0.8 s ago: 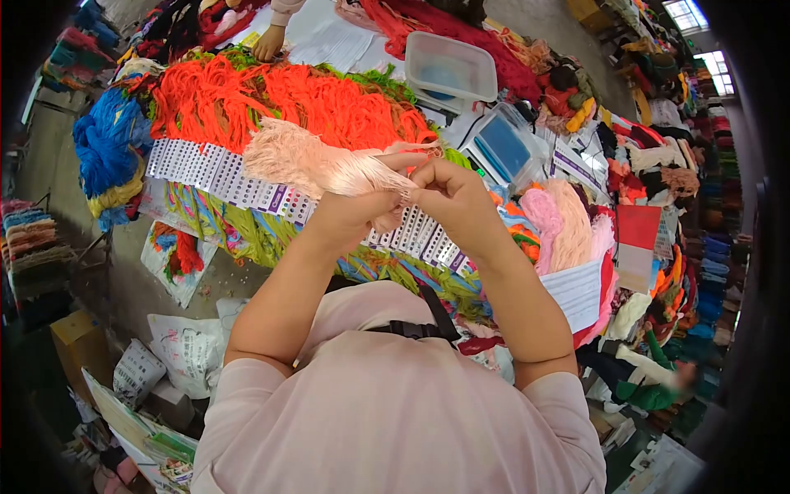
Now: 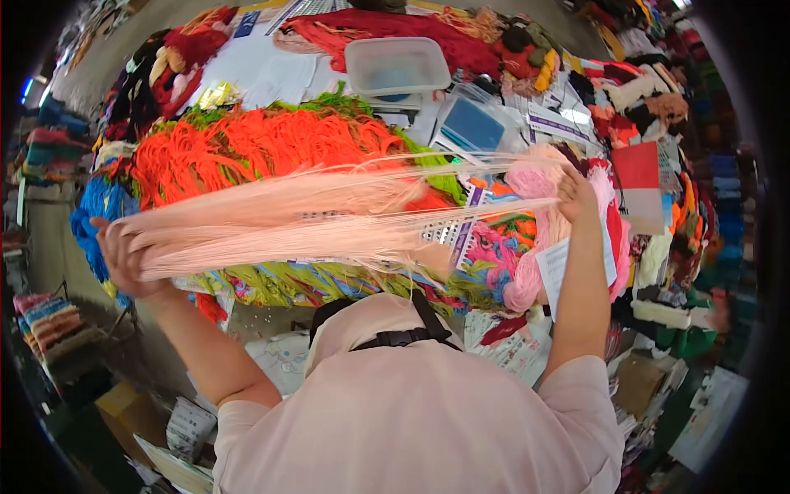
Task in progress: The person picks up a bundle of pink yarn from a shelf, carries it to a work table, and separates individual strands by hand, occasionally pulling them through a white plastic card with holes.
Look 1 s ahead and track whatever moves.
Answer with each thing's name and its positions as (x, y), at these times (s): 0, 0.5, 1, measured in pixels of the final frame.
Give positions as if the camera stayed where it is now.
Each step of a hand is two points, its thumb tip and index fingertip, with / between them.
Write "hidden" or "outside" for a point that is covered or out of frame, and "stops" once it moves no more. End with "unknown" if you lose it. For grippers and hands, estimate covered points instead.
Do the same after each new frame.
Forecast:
pale pink yarn bundle: (265, 228) (163, 221) (311, 170)
thin bunch of pale pink yarn strands: (488, 207) (599, 216) (564, 72)
left hand: (102, 232)/(96, 224) (89, 211)/(86, 199) (229, 147)/(243, 135)
right hand: (569, 166)/(565, 165) (641, 182)/(639, 187) (639, 64)/(633, 65)

